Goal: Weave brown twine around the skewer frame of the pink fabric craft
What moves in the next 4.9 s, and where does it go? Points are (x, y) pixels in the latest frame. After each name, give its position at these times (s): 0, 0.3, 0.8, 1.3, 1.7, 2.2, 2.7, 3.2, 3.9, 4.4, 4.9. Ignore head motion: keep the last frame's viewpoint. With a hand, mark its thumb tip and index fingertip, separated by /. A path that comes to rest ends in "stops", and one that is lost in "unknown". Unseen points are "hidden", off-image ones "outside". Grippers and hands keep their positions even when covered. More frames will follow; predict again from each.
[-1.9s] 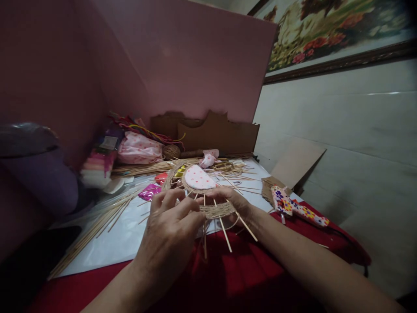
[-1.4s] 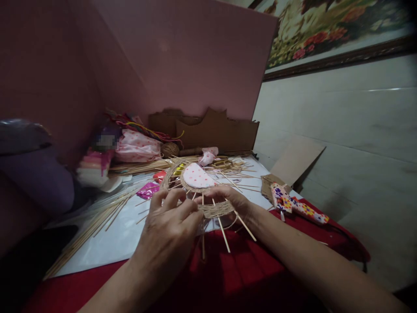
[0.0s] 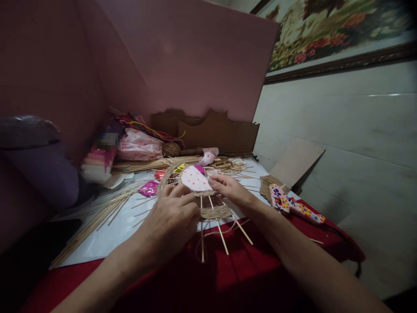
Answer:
floral hot glue gun: (291, 205) (291, 205) (289, 201) (313, 190) (281, 219) (231, 220) (226, 209) stops
right hand: (207, 182)/(205, 188) (278, 182)/(271, 177) (292, 210)/(283, 200) (306, 199)/(299, 195) (279, 235)/(287, 253) (234, 237)/(248, 242) (229, 223)/(253, 228) (226, 221)/(252, 228) (225, 221)/(253, 229) (224, 218)/(251, 230) (222, 217)/(251, 227)

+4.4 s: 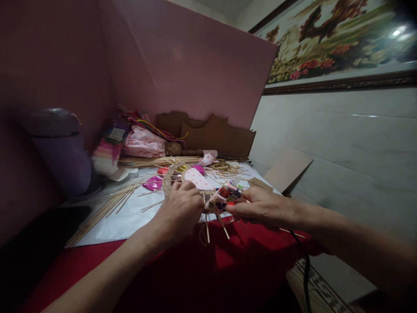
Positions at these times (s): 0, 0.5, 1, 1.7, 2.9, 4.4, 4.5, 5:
pink fabric craft with twine-woven skewer frame: (194, 184) (194, 185) (194, 185) (196, 183) (198, 179) (204, 168) (204, 168) (207, 164)
floral hot glue gun: (226, 197) (226, 198) (226, 198) (277, 167) (275, 196) stops
left hand: (205, 206)/(203, 213) (203, 206)/(203, 212) (204, 206)/(202, 212) (202, 202)/(199, 209) (207, 200)/(203, 206) (208, 204)/(217, 199) (208, 204)/(218, 199) (203, 196)/(215, 193)
right hand: (226, 206)/(247, 218) (224, 206)/(247, 216) (225, 206)/(244, 218) (272, 175)/(262, 188) (211, 187)/(202, 195) (218, 183)/(207, 185) stops

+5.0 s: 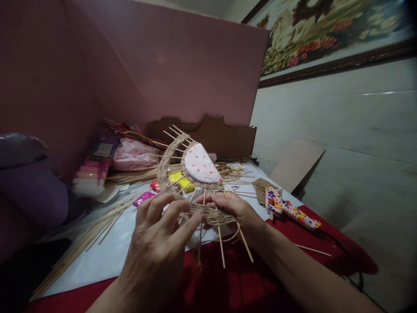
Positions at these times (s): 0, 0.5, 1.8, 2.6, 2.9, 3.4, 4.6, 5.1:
pink fabric craft with twine-woven skewer frame: (194, 178) (193, 177) (187, 182) (189, 183) (190, 182) (192, 180) (191, 179) (189, 177)
left hand: (190, 223)/(206, 216) (189, 221)/(203, 219) (194, 223)/(199, 226) (196, 228)/(202, 224) (194, 230)/(202, 224) (195, 229)/(203, 224) (173, 217)/(187, 214) (185, 222)/(201, 215)
right hand: (210, 198)/(198, 202) (210, 199)/(197, 204) (204, 207)/(190, 215) (205, 206)/(192, 215) (206, 203)/(193, 208) (206, 201)/(193, 205) (207, 199)/(193, 207) (213, 193)/(192, 205)

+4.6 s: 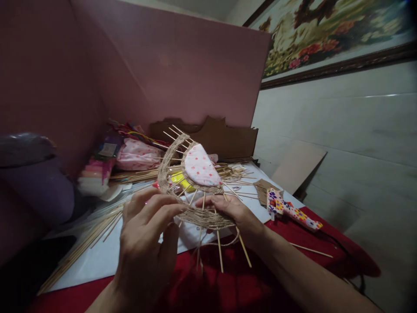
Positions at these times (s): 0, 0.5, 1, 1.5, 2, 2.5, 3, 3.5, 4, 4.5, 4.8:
pink fabric craft with twine-woven skewer frame: (194, 179) (192, 177) (188, 178) (184, 176) (202, 161) (220, 139) (211, 149) (192, 166) (188, 165) (179, 161) (177, 160)
left hand: (177, 215)/(191, 212) (189, 220)/(204, 214) (191, 222)/(208, 218) (198, 225)/(212, 224) (185, 227)/(190, 246) (205, 225)/(202, 218) (196, 213)/(195, 216) (195, 210)/(199, 222) (193, 214)/(202, 216) (184, 210)/(194, 199) (182, 204)/(188, 198)
right hand: (210, 199)/(196, 207) (215, 192)/(195, 204) (218, 193)/(193, 205) (220, 198)/(189, 213) (232, 189)/(204, 188) (245, 181)/(216, 177) (237, 169)/(213, 172) (222, 181)/(197, 186) (221, 183)/(195, 186) (214, 190)/(181, 192) (207, 190)/(178, 189)

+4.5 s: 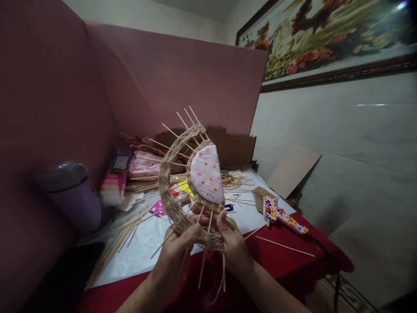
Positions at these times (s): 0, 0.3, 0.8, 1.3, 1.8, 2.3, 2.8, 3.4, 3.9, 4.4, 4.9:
pink fabric craft with twine-woven skewer frame: (194, 184) (192, 184) (190, 186) (176, 172) (173, 171) (173, 168) (169, 164) (208, 209) (244, 253) (244, 259) (246, 262)
floral hot glue gun: (280, 215) (280, 215) (280, 215) (280, 215) (280, 215) (280, 215) (280, 215) (280, 205) (279, 182) (232, 212) (229, 209)
left hand: (200, 225)/(207, 215) (198, 220)/(202, 215) (196, 220)/(200, 217) (187, 218)/(187, 213) (185, 219)/(184, 213) (184, 220)/(184, 213) (186, 219)/(186, 211) unknown
right hand: (222, 209)/(196, 209) (218, 210)/(194, 206) (222, 217)/(199, 206) (214, 262)/(203, 228) (209, 255)/(200, 232) (232, 242)/(222, 222) (288, 225)/(288, 215) (285, 215)/(279, 204) (269, 193)/(270, 199) (233, 224)/(237, 225) (229, 222)/(237, 224)

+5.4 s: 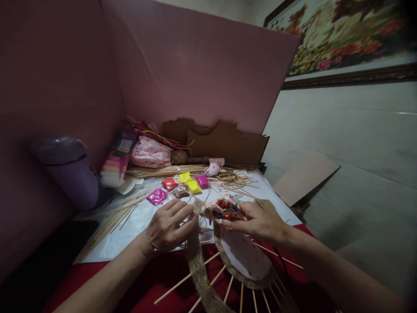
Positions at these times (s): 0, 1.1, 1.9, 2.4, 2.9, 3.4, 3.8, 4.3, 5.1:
floral hot glue gun: (225, 210) (222, 210) (260, 185) (263, 205) (272, 195) (263, 191) (266, 199) (282, 203) (244, 220)
small brown cardboard scrap: (268, 208) (268, 208) (268, 208) (268, 208) (256, 212) (237, 218) (237, 218) (245, 214) (253, 205)
right hand: (223, 223)/(238, 227) (222, 221)/(239, 228) (255, 193)/(256, 206) (263, 210)/(258, 203) (267, 205)/(263, 206) (252, 197)/(250, 208) (255, 205)/(255, 208) (267, 202)/(265, 204) (245, 231)/(249, 257)

